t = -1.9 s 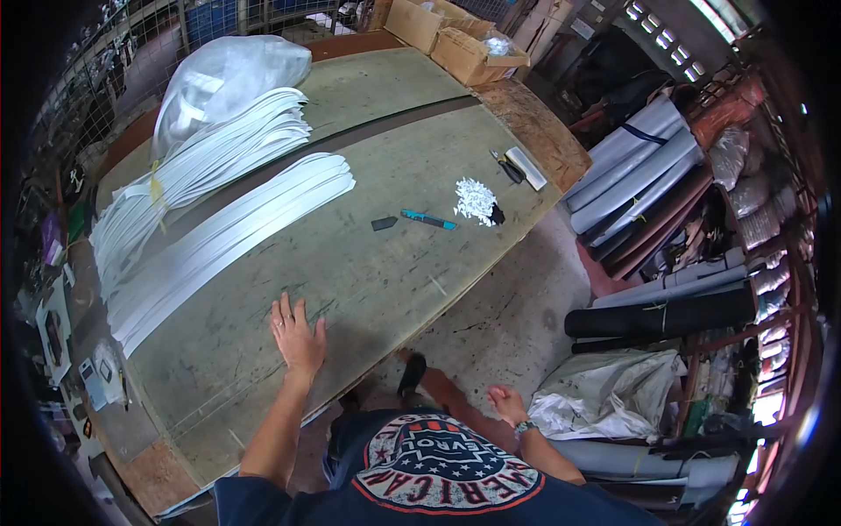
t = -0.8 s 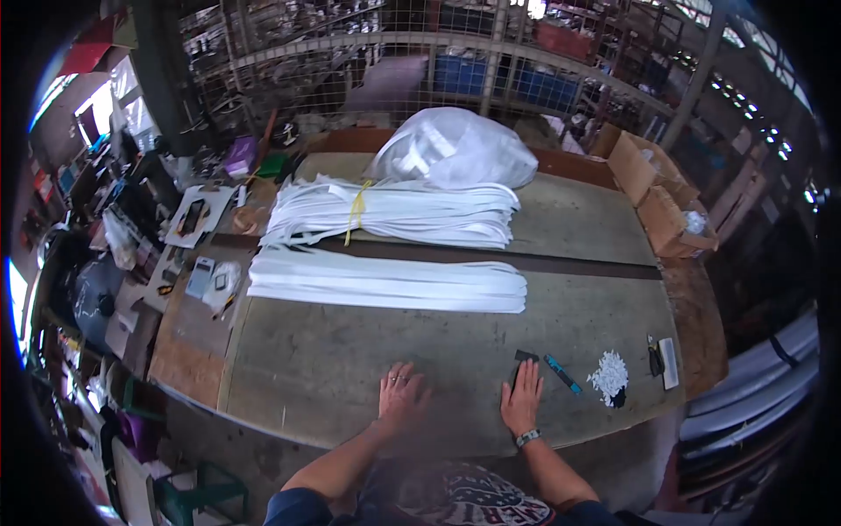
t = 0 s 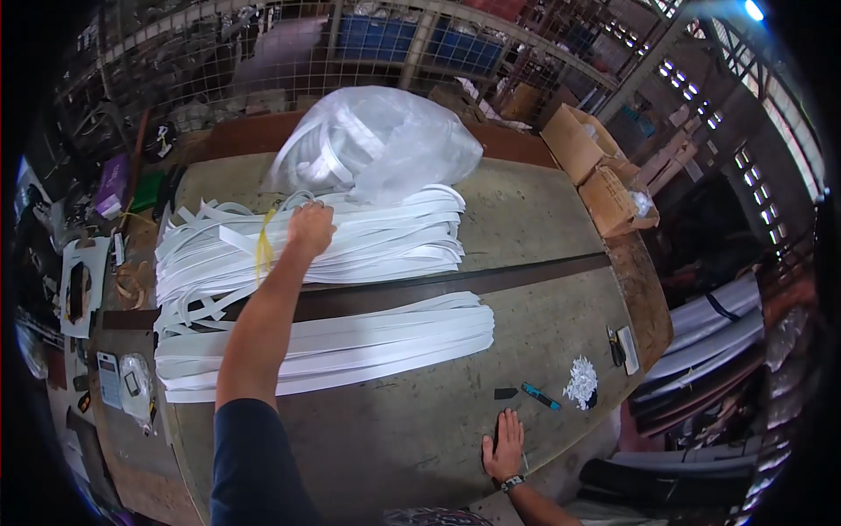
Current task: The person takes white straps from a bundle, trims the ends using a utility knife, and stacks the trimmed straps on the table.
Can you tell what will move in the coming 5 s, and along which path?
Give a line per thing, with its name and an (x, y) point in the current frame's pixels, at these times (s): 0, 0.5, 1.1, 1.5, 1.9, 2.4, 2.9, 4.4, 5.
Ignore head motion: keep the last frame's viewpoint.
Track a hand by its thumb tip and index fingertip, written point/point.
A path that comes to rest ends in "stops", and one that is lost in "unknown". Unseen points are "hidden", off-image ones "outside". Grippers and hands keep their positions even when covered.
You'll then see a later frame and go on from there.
white strap: hidden hidden (377, 201) (440, 193) (400, 232) (571, 480) (371, 510) (314, 420) (378, 479)
white strap: hidden hidden (357, 198) (387, 169) (346, 197) (499, 363) (373, 479) (325, 397) (333, 383)
left hand: (334, 226)/(327, 217) (330, 226)/(325, 212) (347, 213)/(337, 198) (389, 211)/(375, 182) (378, 228)/(360, 198) (552, 488)/(570, 468) outside/(242, 507) (205, 452)/(198, 430) (252, 496)/(233, 479)
right hand: (486, 439)/(502, 415) (486, 439)/(504, 414) (487, 438)/(504, 415) (489, 440)/(508, 418) (489, 440)/(507, 418) (543, 457)/(609, 411) (508, 476)/(509, 462) (459, 397)/(450, 374) (503, 439)/(502, 416)

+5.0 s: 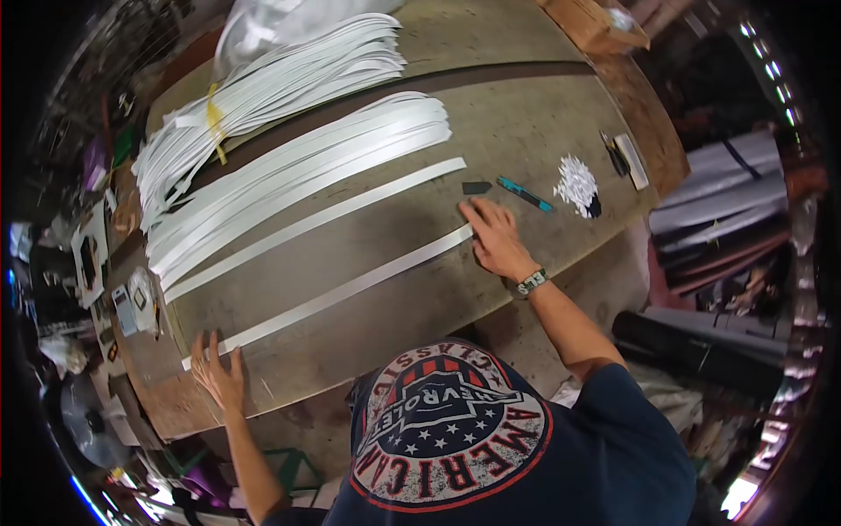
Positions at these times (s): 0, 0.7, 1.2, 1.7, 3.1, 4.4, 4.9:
white strap: (335, 296) (332, 289) (347, 279) (333, 280) (323, 264) (352, 259) (352, 259)
teal utility knife: (524, 193) (524, 193) (524, 193) (524, 193) (524, 193) (517, 188) (561, 189)
left hand: (233, 353)/(212, 336) (224, 353)/(202, 347) (218, 347)/(196, 340) (432, 275)/(417, 250) (187, 338)/(186, 342) (474, 193)/(472, 179) (478, 210)/(475, 197)
right hand: (479, 239)/(466, 204) (467, 251)/(468, 220) (475, 243)/(474, 215) (499, 227)/(495, 205) (451, 218)/(449, 208) (522, 192)/(525, 183) (552, 186)/(551, 186)

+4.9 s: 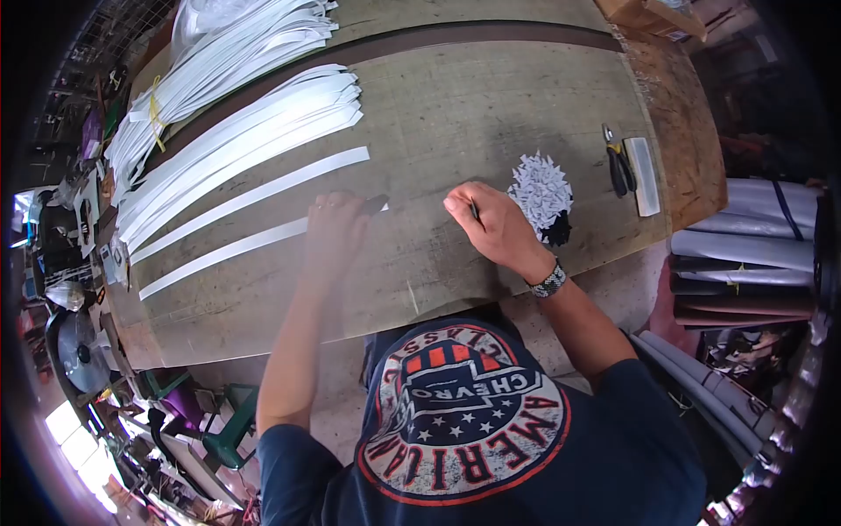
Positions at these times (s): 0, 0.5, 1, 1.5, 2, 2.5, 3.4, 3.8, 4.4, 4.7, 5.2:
teal utility knife: (473, 210) (444, 237) (434, 234) (431, 234) (431, 232) (428, 230) (465, 188) (494, 222) (443, 215) stops
left hand: (364, 219)/(361, 203) (380, 216)/(381, 194) (380, 217)/(379, 197) (381, 216)/(378, 197) (380, 215)/(378, 197) (380, 214)/(377, 197) (400, 228)/(392, 204) stops
right hand: (450, 207)/(458, 204) (447, 238)/(421, 212) (432, 238)/(405, 208) (432, 237)/(405, 207) (434, 237)/(405, 207) (430, 235)/(403, 202) (443, 180)/(429, 156) (475, 220)/(475, 216) (425, 215)/(423, 204) stops

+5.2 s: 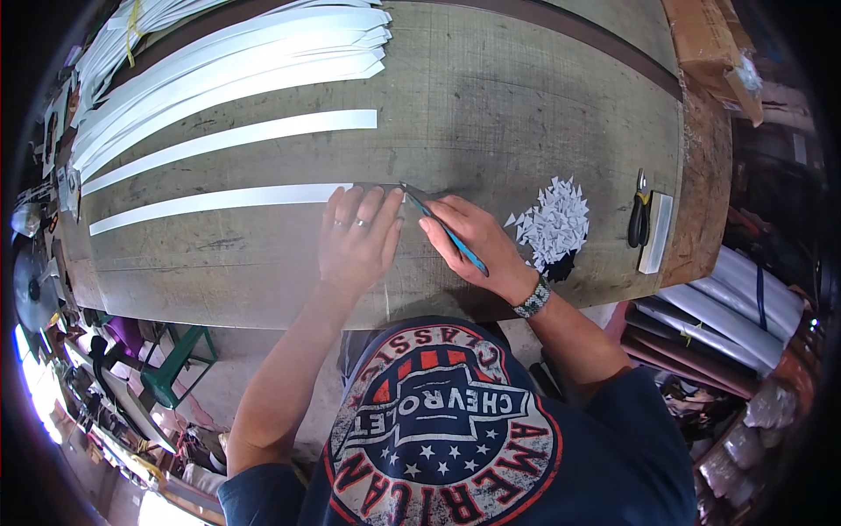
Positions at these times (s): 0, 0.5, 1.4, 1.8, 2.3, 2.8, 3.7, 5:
teal utility knife: (452, 237) (448, 244) (460, 280) (388, 261) (378, 253) (378, 255) (366, 250) (436, 273)
left hand: (394, 222)/(397, 192) (395, 221)/(399, 191) (375, 200)/(396, 191) (379, 194)/(400, 187) (379, 196)/(399, 188) (379, 196)/(398, 189) (386, 195)/(395, 194) (311, 224)/(332, 198)
right hand: (428, 227)/(428, 213) (429, 229)/(429, 214) (449, 272)/(444, 267) (390, 251)/(393, 232) (386, 236)/(399, 220) (385, 232)/(398, 218) (381, 231)/(396, 217) (432, 264)/(419, 245)

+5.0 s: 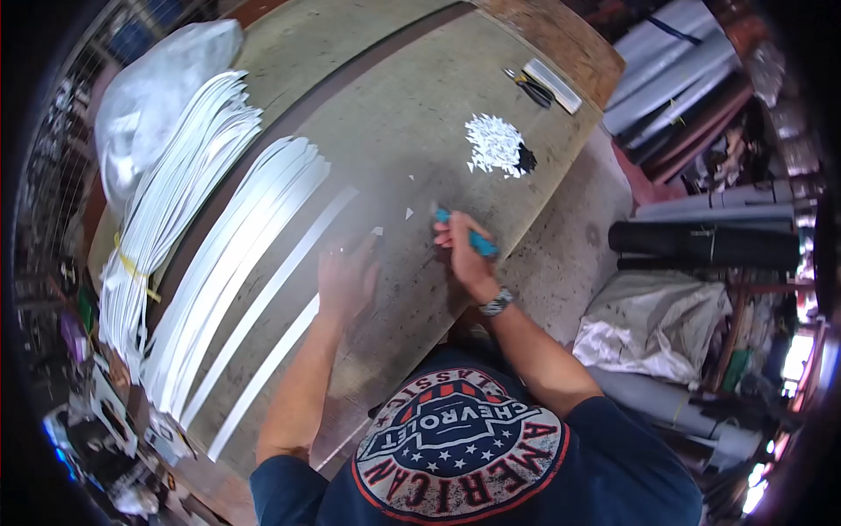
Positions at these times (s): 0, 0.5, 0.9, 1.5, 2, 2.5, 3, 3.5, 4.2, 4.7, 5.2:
white strap: (276, 358) (276, 358) (276, 358) (276, 358) (276, 358) (264, 375) (191, 275) (213, 270) hidden hidden hidden
white strap: (260, 305) (260, 305) (260, 305) (260, 305) (260, 305) (260, 305) (260, 305) (260, 305) (272, 349) (272, 349) (267, 355)
teal utility knife: (467, 233) (645, 242) (606, 201) (425, 197) (439, 195) (439, 195) (439, 195) (439, 195) (439, 195) (426, 195) (416, 206)
small black pointed template: hidden (345, 226) (345, 226) (345, 226) (345, 226) (345, 226) (345, 226) (345, 226) (361, 249) stops
left hand: (374, 266)/(372, 237) (463, 187)/(427, 164) (442, 185)/(425, 159) (384, 298)/(366, 294) (358, 253)/(334, 242) (267, 394)/(261, 391) (145, 400)/(145, 402) (144, 404)/(139, 406) (243, 416)/(217, 406) (295, 362)/(272, 345) (347, 270)/(332, 253)
right hand: (452, 217)/(439, 220) (643, 214)/(634, 201) (602, 199)/(602, 183) (433, 208)/(422, 192) (380, 258)/(366, 238) (376, 242)/(377, 238) (291, 139)/(293, 131) (341, 147)/(343, 133) (363, 266)/(344, 238) (434, 207)/(429, 192) (416, 218)/(400, 197)

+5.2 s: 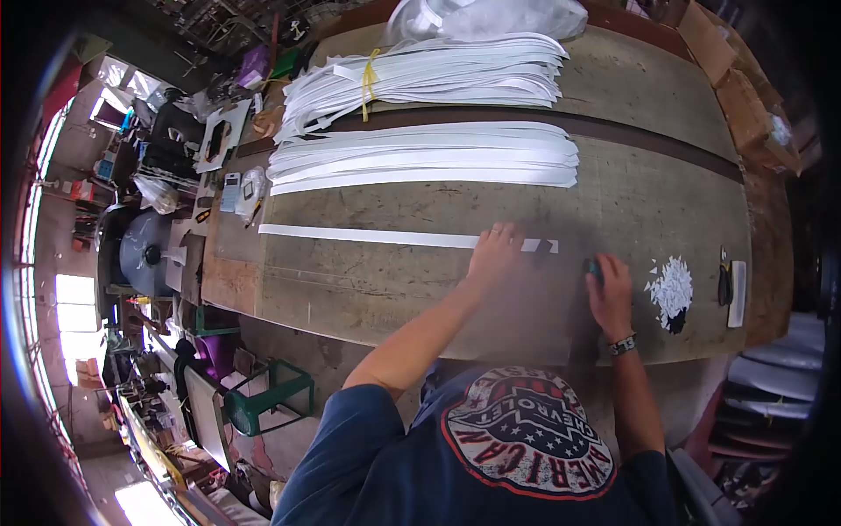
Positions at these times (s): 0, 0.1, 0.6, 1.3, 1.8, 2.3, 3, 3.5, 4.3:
white strap: (405, 238) (406, 239) (380, 254) (373, 226) (378, 234) (411, 224) (444, 227) (482, 238) (482, 238)
teal utility knife: (595, 271) (609, 286) (609, 286) (609, 286) (609, 286) (609, 286) (605, 291) (682, 329) (634, 326)
small black pointed template: (543, 252) (543, 252) (596, 214) (598, 209) (598, 209) (598, 209) (598, 209) (590, 229) (574, 262)
left hand: (517, 256)/(521, 235) (521, 258)/(523, 240) (511, 248)/(499, 245) (240, 214)/(242, 215) (280, 242)/(263, 235) (298, 229)/(281, 221) (538, 248)/(537, 227) (617, 210)/(595, 193) (571, 271)/(578, 256)
right hand: (592, 277)/(599, 254) (567, 274)/(568, 249) (594, 230)/(599, 215) (511, 235)/(523, 232) (511, 270)/(515, 242) (510, 265)/(520, 238) (614, 302)/(621, 297) (681, 303)/(668, 310) (634, 317)/(643, 284)

